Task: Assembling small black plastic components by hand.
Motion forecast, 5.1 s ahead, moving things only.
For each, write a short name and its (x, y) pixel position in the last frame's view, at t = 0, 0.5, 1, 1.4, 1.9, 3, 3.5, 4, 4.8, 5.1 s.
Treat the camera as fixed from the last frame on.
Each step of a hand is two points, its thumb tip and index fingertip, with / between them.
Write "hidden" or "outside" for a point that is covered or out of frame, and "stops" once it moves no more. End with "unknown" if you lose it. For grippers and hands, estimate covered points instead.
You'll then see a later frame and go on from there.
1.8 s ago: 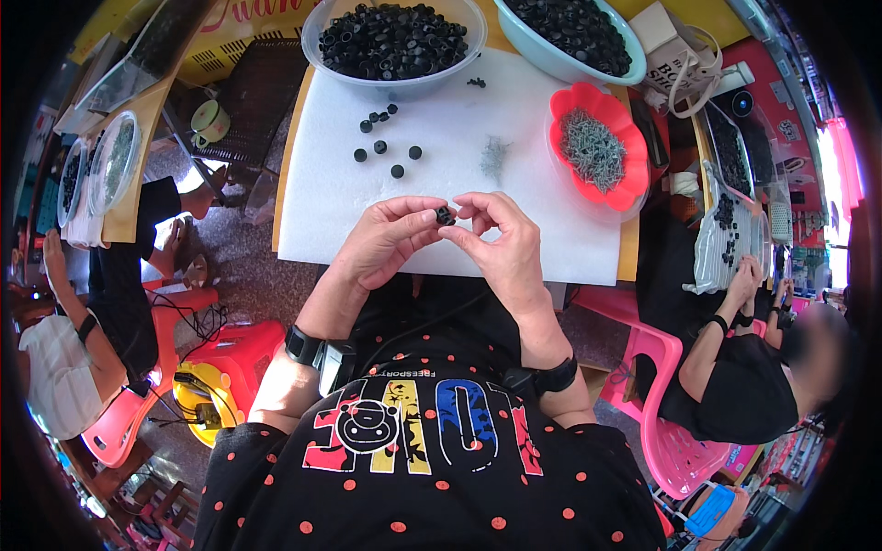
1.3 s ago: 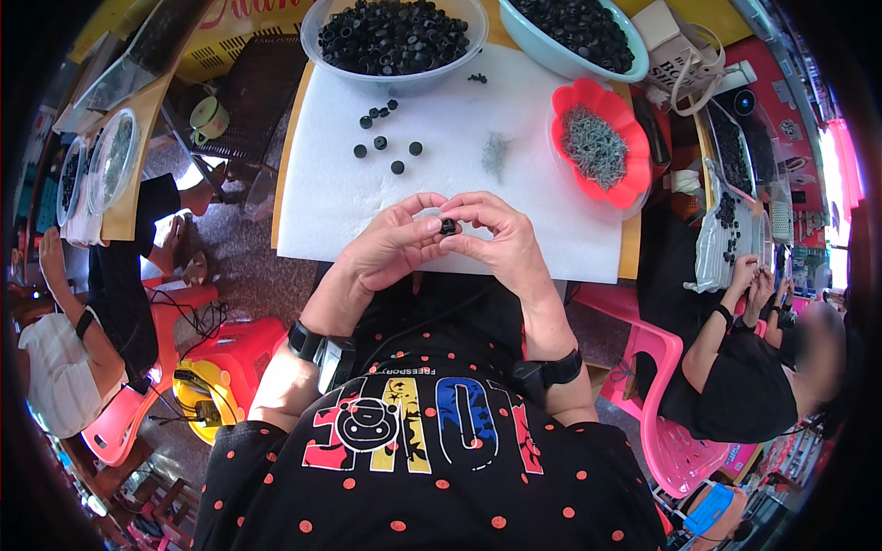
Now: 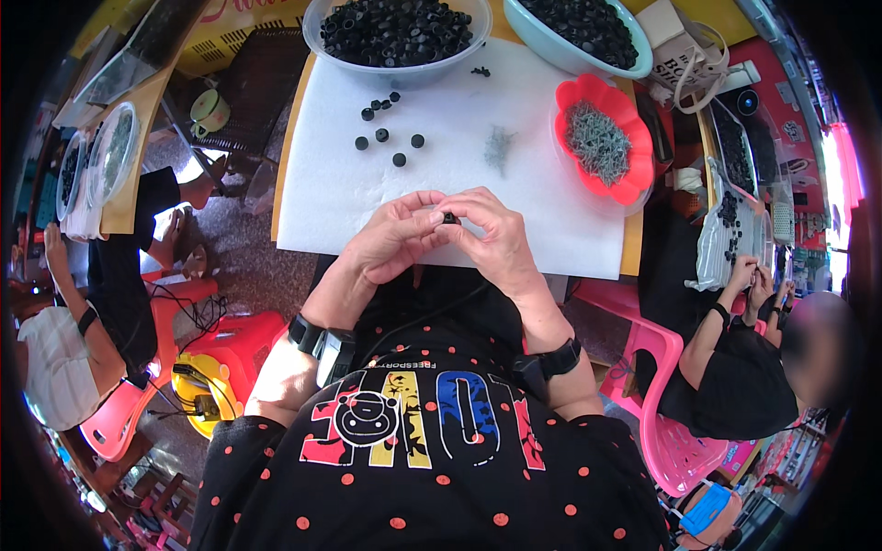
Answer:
black plastic cap assembly: (449, 218) (490, 193) hidden hidden hidden hidden hidden hidden hidden hidden
small black plastic insert: (386, 103) (386, 103) (386, 103) (386, 103) (411, 119) (531, 175) (523, 180) (524, 180) (533, 179) (516, 183)
left hand: (437, 209)/(445, 198) (413, 182)/(433, 180) (301, 156)/(323, 139) (305, 157)/(326, 142) (316, 168)/(330, 154) (498, 129)/(497, 125) (472, 144)/(472, 144) (460, 155)/(456, 150) (479, 183)/(476, 172) (486, 166)/(492, 159)
right hand: (440, 230)/(441, 209) (478, 201)/(481, 187) (594, 1)/outside (429, 108)/(424, 96) (417, 126)/(416, 114) (532, 183)/(525, 165) (528, 188)/(517, 164) (526, 187)/(521, 171) (536, 185)/(533, 169) (521, 190)/(515, 172)

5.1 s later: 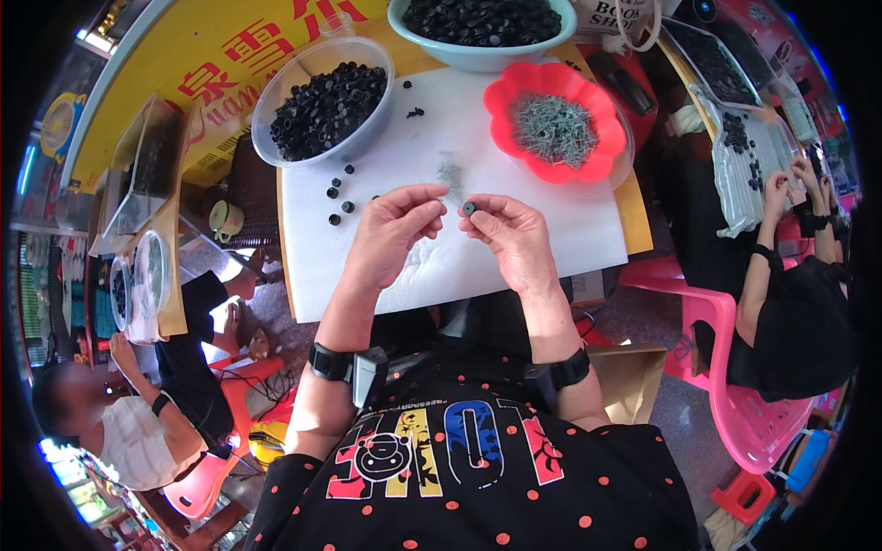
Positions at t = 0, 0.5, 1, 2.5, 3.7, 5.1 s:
small black plastic insert: (469, 208) (452, 220) (451, 221) (440, 233) (428, 235) (397, 299)
round black plastic cap: (378, 201) (378, 201) (378, 201) (378, 201) (400, 249) (390, 286)
tiny metal spring: (445, 201) (444, 216) (444, 215) (436, 233) (422, 233) hidden
left hand: (434, 203)/(442, 193) (434, 213)/(436, 206) (435, 215)/(434, 211) (427, 231)/(433, 228) (385, 251)/(394, 236) (371, 282)/(388, 278)
right hand: (476, 212)/(468, 196) (461, 226)/(451, 212) (459, 226)/(448, 212) (444, 240)/(444, 228) (432, 242)/(431, 226) (408, 300)/(404, 285)

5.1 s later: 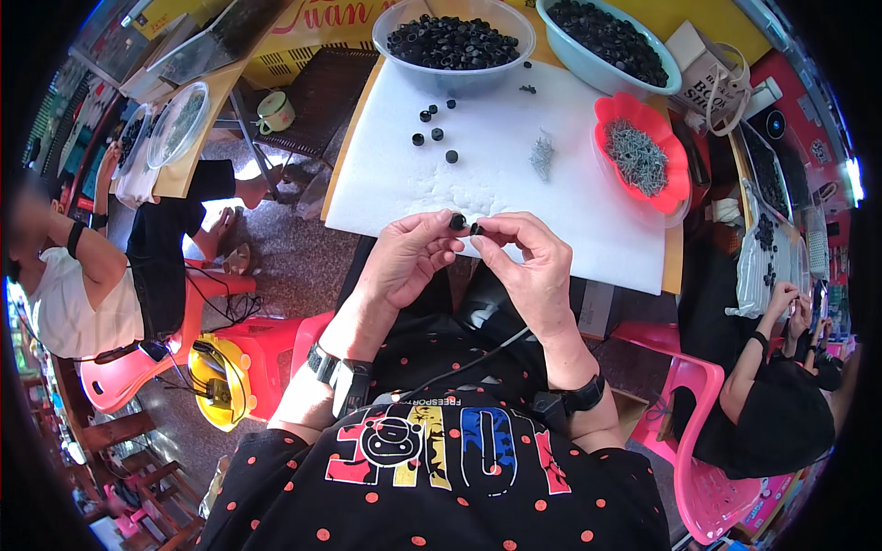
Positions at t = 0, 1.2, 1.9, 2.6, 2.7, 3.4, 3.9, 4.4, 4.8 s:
small black plastic insert: (477, 229) (470, 244) (469, 254) (466, 252) (467, 252) (476, 233) (480, 234) (505, 177) hidden
round black plastic cap: (458, 222) (467, 237) (469, 249) (466, 246) (467, 246) (476, 231) (480, 230) (504, 170) hidden
left hand: (438, 211)/(453, 217) (451, 230)/(461, 222) (455, 234)/(473, 232) (452, 237)/(470, 224) (452, 237)/(471, 222) (460, 217)/(479, 210) (464, 215)/(480, 210) (394, 186)/(426, 186) (382, 171)/(411, 168)
right hand: (478, 240)/(483, 221) (464, 255)/(472, 222) (464, 267)/(465, 241) (459, 265)/(466, 238) (460, 264)/(467, 238) (466, 242)/(475, 219) (469, 239)/(478, 220) (495, 188)/(507, 157) (614, 43)/(638, 28)

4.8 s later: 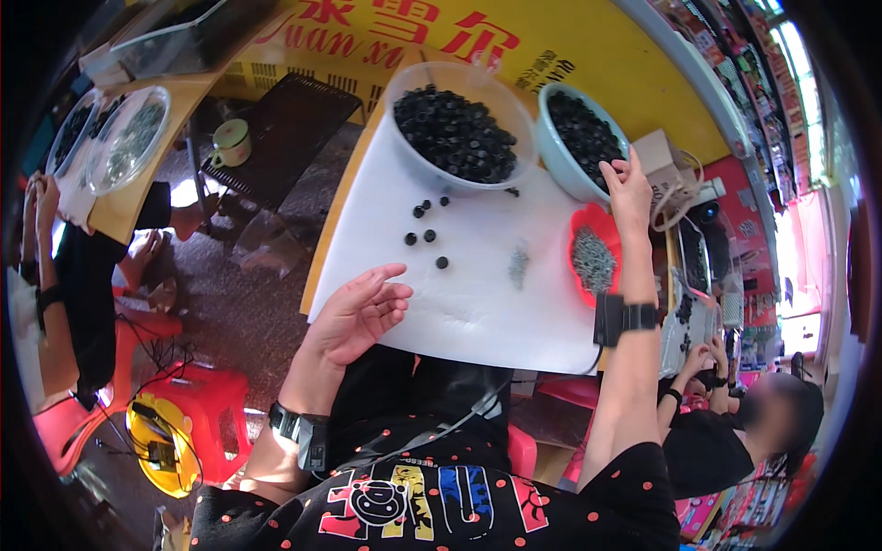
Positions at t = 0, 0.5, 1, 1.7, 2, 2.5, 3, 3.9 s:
small black plastic insert: (426, 204) (426, 204) (481, 241) (554, 292) (542, 285) (529, 289) (511, 310) (503, 314)
tiny metal spring: hidden hidden hidden hidden hidden (492, 275) (512, 310) (505, 312)
left hand: (376, 271)/(400, 267) (342, 257)/(372, 249) (367, 256)/(380, 248) (496, 281)/(500, 273) (498, 275)/(503, 269) (489, 275)/(494, 264) (507, 311)/(506, 302) (500, 312)/(498, 307)
right hand: (603, 162)/(626, 148) (434, 209)/(429, 192) (455, 259)/(459, 246) (556, 298)/(557, 285) (546, 293)/(547, 279) (537, 297)/(534, 281) (525, 320)/(518, 301) (516, 323)/(508, 305)

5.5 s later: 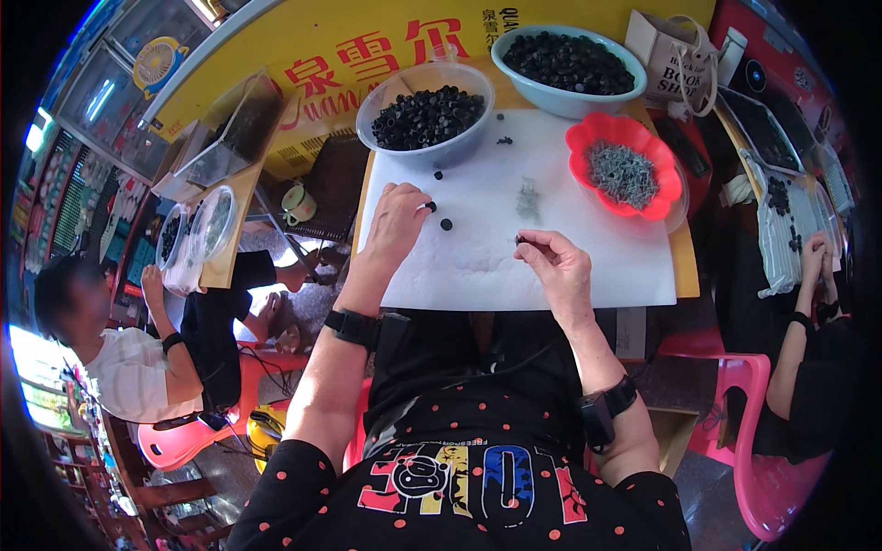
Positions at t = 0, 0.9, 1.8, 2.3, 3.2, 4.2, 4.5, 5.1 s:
small black plastic insert: (520, 241) (519, 239) (515, 243) (510, 253) (426, 191) (441, 182) (431, 187) (441, 204)
round black plastic cap: (446, 223) (446, 223) (451, 221) (463, 258) (394, 196) (417, 185) (418, 190) (420, 195)
round black plastic cap: hidden (437, 200) (456, 201) stops
left hand: (425, 210)/(427, 198) (433, 206)/(432, 196) (451, 229)/(457, 218) (448, 258)/(460, 242) (390, 206)/(404, 188) (411, 193)/(425, 184) (410, 199)/(426, 189) (419, 207)/(432, 194)
right hand: (521, 246)/(519, 233) (520, 245)/(518, 233) (516, 250)/(515, 236) (516, 260)/(511, 246) (431, 200)/(427, 176) (449, 191)/(443, 168) (439, 198)/(434, 173) (441, 213)/(439, 190)

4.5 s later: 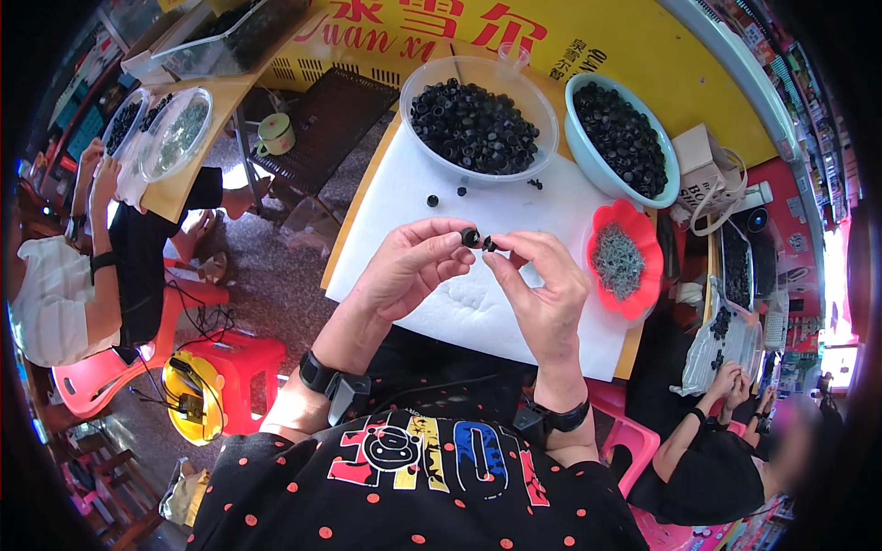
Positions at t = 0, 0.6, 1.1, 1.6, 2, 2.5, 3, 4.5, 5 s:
small black plastic insert: (488, 244) (482, 257) (476, 269) (477, 278) (476, 280) (478, 282) (476, 279) (478, 287) (476, 291)
round black plastic cap: (470, 237) (475, 249) (474, 263) (474, 273) (473, 276) (475, 278) (475, 274) (477, 283) (474, 286)
left hand: (450, 233)/(465, 225) (456, 247)/(470, 233) (461, 254)/(473, 236) (465, 264)/(474, 244) (465, 268)/(473, 249) (466, 267)/(474, 251) (463, 267)/(470, 251) (467, 272)/(475, 261) (464, 274)/(474, 263)
right hand: (488, 256)/(499, 235) (481, 269)/(492, 249) (469, 288)/(477, 251) (469, 291)/(474, 262) (469, 294)/(470, 267) (470, 295)/(471, 268) (468, 292)/(471, 265) (471, 300)/(474, 278) (471, 304)/(474, 278)

